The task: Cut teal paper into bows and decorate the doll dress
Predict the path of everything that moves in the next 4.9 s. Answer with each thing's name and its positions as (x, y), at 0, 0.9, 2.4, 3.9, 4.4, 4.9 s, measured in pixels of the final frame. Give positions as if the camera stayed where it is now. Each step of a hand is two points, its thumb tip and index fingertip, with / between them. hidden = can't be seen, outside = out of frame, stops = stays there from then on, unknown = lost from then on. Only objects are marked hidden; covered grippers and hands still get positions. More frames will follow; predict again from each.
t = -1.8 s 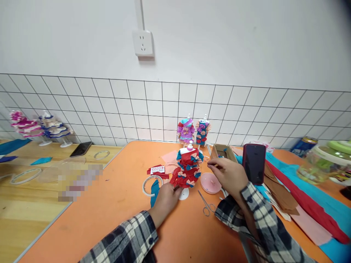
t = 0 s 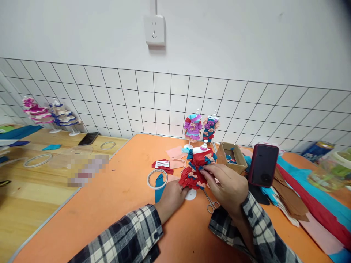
left hand: (188, 187)/(190, 187) (182, 183)/(183, 186) (183, 183)/(185, 185) (184, 184)/(185, 185) stops
right hand: (205, 171)/(203, 168) (227, 184)/(225, 186) (218, 175)/(216, 175) (220, 179)/(212, 177) (220, 175)/(216, 164) (204, 174)/(206, 180)

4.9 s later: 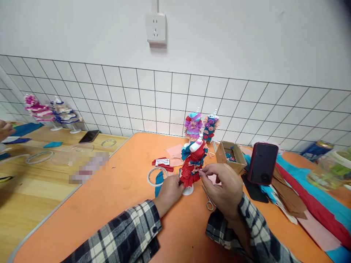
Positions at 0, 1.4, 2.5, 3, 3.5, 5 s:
red doll dress with bows on a mini mannequin: (192, 164) (193, 164) (190, 163) (193, 159) (191, 152) (195, 147)
small silver scissors: (210, 202) (210, 202) (210, 202) (210, 202) (210, 202) (200, 196)
left hand: (184, 183)/(186, 186) (185, 183)/(186, 187) (182, 180)/(185, 183) (181, 178)/(183, 178) (182, 172)/(183, 173) (188, 165)/(190, 168)
right hand: (204, 171)/(206, 177) (198, 167)/(195, 163) (197, 197)/(187, 192) unknown

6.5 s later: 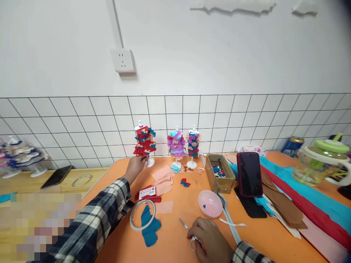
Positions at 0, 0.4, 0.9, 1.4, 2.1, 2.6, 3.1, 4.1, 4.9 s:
red doll dress with bows on a mini mannequin: (144, 142) (154, 144) stops
bare white mini mannequin: hidden hidden hidden hidden hidden hidden hidden (198, 153) (209, 136)
left hand: (147, 158)/(147, 158) (156, 163)/(156, 161) (148, 169)/(147, 164) (148, 214)/(147, 193) (146, 211)/(148, 194) stops
right hand: (200, 246)/(187, 239) (201, 247)/(187, 240) (199, 243)/(189, 240) (202, 230)/(190, 228) (204, 170)/(205, 170) (196, 161)/(200, 158) (200, 159)/(209, 153) (197, 149)/(197, 148) (200, 160)/(197, 158)

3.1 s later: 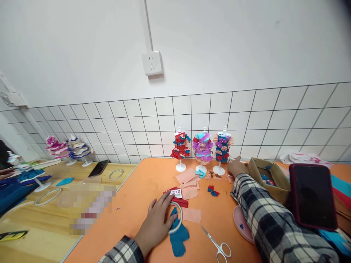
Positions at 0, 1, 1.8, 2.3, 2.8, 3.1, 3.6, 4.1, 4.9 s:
bare white mini mannequin: hidden (227, 157) (245, 139) (259, 140) (214, 174) (226, 174) (226, 170) stops
pink plastic bowl: (243, 224) (243, 224) (243, 224) (243, 224) (243, 224) (243, 224) (243, 224) (263, 223) (245, 194)
right hand: (229, 164)/(240, 158) (227, 152)/(226, 151) (232, 166)/(227, 163) (239, 174)/(229, 171) (221, 210)/(209, 197) (228, 204)/(216, 192) (228, 209)/(219, 199) (262, 236)/(258, 225) (254, 209)/(243, 200)

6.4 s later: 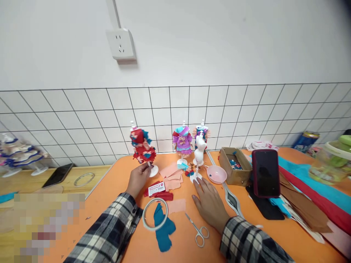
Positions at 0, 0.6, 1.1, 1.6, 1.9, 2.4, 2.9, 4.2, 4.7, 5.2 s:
red doll dress with bows on a mini mannequin: (158, 163) (154, 191) (198, 170) (196, 167) (198, 167) (201, 171) stops
bare white mini mannequin: (199, 156) (201, 143) stops
small silver scissors: (198, 231) (199, 249) outside outside outside (203, 255) (210, 245) (200, 246) stops
short white tape strip: (258, 234) (258, 234) (258, 234) (258, 234) (258, 234) (258, 234) (258, 234) (250, 233) outside hidden
right hand: (196, 195)/(193, 182) (206, 250)/(199, 249) outside/(187, 258) outside/(192, 259) outside/(198, 261) (211, 262)/(204, 255) (211, 236)/(205, 234) (249, 225)/(255, 232) outside outside

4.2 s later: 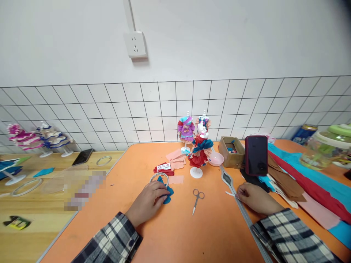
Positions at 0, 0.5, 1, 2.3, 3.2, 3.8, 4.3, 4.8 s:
short white tape strip: (236, 196) (187, 220) hidden (180, 207) (184, 202) (188, 205) (195, 208) (193, 213)
left hand: (165, 195)/(172, 194) (186, 223)/(191, 220) (185, 217)/(190, 220) (180, 209)/(184, 200) (182, 212)/(185, 195) (184, 218)/(188, 200) (188, 212)/(190, 208) (191, 219)/(195, 218)
right hand: (238, 194)/(242, 199) (193, 223)/(191, 224) (192, 219)/(188, 214) (232, 191)/(231, 182) (234, 178)/(233, 177) (196, 213)/(193, 216) (194, 207)/(197, 210) (195, 210)/(195, 212)

